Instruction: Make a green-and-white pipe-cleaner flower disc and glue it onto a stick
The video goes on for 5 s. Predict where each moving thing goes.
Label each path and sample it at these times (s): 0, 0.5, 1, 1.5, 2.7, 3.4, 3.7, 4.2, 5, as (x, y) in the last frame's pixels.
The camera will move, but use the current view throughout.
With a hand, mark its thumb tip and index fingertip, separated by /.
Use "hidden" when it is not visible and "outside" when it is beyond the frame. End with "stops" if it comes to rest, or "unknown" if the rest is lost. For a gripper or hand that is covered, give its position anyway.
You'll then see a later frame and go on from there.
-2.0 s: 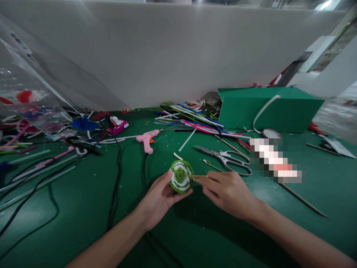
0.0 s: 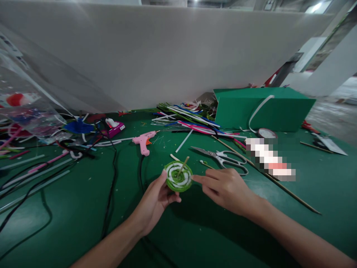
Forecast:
green-and-white pipe-cleaner disc on a stick: (178, 177) (178, 178) (178, 181) (177, 180) (176, 189) (176, 183) (175, 187) (175, 187) (174, 193)
left hand: (168, 173)/(180, 174) (168, 172)/(182, 175) (169, 174)/(181, 173) (176, 179)/(179, 176) (162, 172)/(183, 183) (167, 174)/(180, 190) (167, 174)/(182, 189) (171, 174)/(178, 176) (166, 173)/(181, 183)
right hand: (204, 183)/(192, 179) (203, 185)/(192, 180) (202, 185)/(191, 181) (202, 186)/(189, 181) (201, 189)/(190, 185) (201, 189)/(190, 183) (201, 191)/(190, 184) (200, 192)/(190, 186) (200, 194)/(190, 187)

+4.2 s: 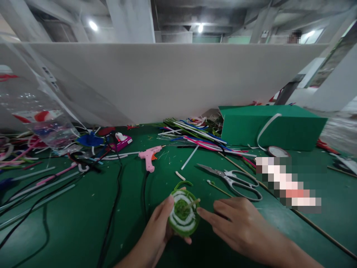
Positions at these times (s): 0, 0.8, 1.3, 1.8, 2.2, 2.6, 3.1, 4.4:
green-and-white pipe-cleaner disc on a stick: (183, 212) (182, 219) (183, 215) (184, 214) (185, 206) (184, 214) (184, 216) (190, 218)
left hand: (179, 197)/(186, 199) (173, 195)/(189, 207) (172, 198)/(183, 207) (174, 196)/(187, 216) (186, 209)/(183, 196) (176, 196)/(185, 212) (177, 195)/(189, 211) (173, 216)/(182, 206)
right hand: (211, 221)/(200, 212) (211, 223)/(199, 214) (211, 219)/(198, 209) (213, 221)/(200, 211) (214, 216)/(201, 207) (214, 217)/(201, 210) (216, 217)/(203, 210) (223, 223)/(207, 214)

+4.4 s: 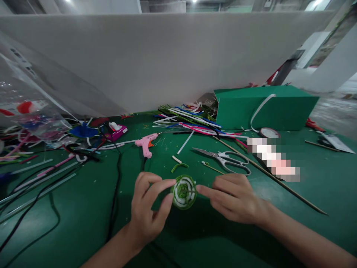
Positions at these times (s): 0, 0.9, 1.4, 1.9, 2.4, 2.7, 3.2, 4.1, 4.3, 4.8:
green-and-white pipe-cleaner disc on a stick: (184, 192) (184, 191) (184, 191) (183, 192) (186, 178) (184, 179) (192, 188) (190, 186) (182, 176) (187, 181)
left hand: (168, 192)/(176, 182) (162, 178)/(165, 181) (171, 182)/(174, 182) (179, 190)/(180, 174) (177, 190)/(176, 161) (178, 185)/(183, 169) (190, 199)/(191, 180) (186, 190)/(190, 178) (178, 180)/(180, 169) (183, 185)/(185, 174)
right hand: (212, 194)/(199, 188) (225, 180)/(212, 175) (215, 169)/(204, 162) (195, 202)/(186, 189) (209, 188)/(202, 191) (201, 195)/(194, 180) (198, 190)/(195, 191) (197, 197)/(189, 197) (210, 179)/(207, 182) (205, 179)/(198, 164)

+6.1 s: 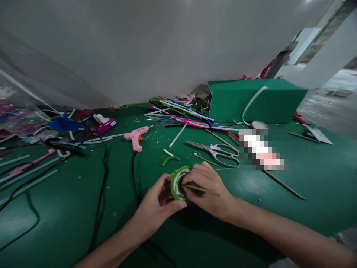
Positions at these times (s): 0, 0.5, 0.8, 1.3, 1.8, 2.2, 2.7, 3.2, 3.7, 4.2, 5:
green-and-white pipe-cleaner disc on a stick: (180, 184) (177, 176) (179, 182) (167, 167) (172, 164) (187, 148) (171, 173) (162, 181) (162, 184) (161, 183) (168, 177)
left hand: (186, 200)/(181, 184) (172, 180)/(175, 172) (178, 187)/(179, 174) (171, 179)/(162, 162) (172, 178)/(164, 158) (152, 167)/(161, 157) (149, 171)/(160, 157) (165, 185)/(170, 163) (166, 187)/(167, 156) (166, 189)/(169, 160) (163, 176)/(168, 158)
right hand: (186, 185)/(184, 188) (191, 178)/(184, 165) (186, 182)/(186, 182) (227, 136)/(226, 137) (189, 172)/(185, 183) (202, 161)/(196, 173) (190, 180)/(186, 188) (184, 190)/(186, 195) (184, 191)/(188, 196) (184, 192)/(187, 197) (187, 186)/(180, 180)

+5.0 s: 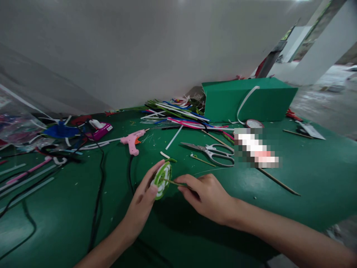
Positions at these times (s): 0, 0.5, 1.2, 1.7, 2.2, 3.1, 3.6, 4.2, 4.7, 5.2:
green-and-white pipe-cleaner disc on a stick: (162, 180) (167, 180) (166, 179) (175, 181) (156, 177) (142, 177) (161, 181) (163, 181) stops
pink hot glue gun: (132, 139) (132, 139) (132, 139) (132, 139) (132, 139) (163, 113) (201, 159) (196, 170) stops
left hand: (157, 180)/(163, 162) (159, 179)/(164, 166) (159, 178)/(164, 167) (166, 182)/(168, 183) (146, 173)/(146, 176) (133, 171)/(130, 174) (153, 180)/(154, 175) (156, 179)/(157, 172) stops
right hand: (182, 189)/(175, 183) (184, 187)/(180, 185) (185, 186)/(179, 183) (185, 182)/(176, 176) (175, 153)/(167, 151) (163, 119)/(160, 125) (206, 162)/(199, 172) (197, 178)/(200, 192) (194, 181)/(202, 196) (194, 182)/(206, 202)

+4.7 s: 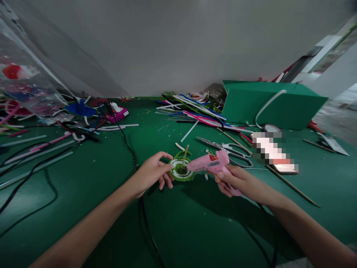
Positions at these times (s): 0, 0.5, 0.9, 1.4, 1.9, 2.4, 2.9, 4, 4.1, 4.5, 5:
right hand: (216, 172)/(221, 188) (215, 173)/(226, 194) (215, 173)/(228, 195) (215, 174)/(228, 195) (215, 174)/(229, 196) stops

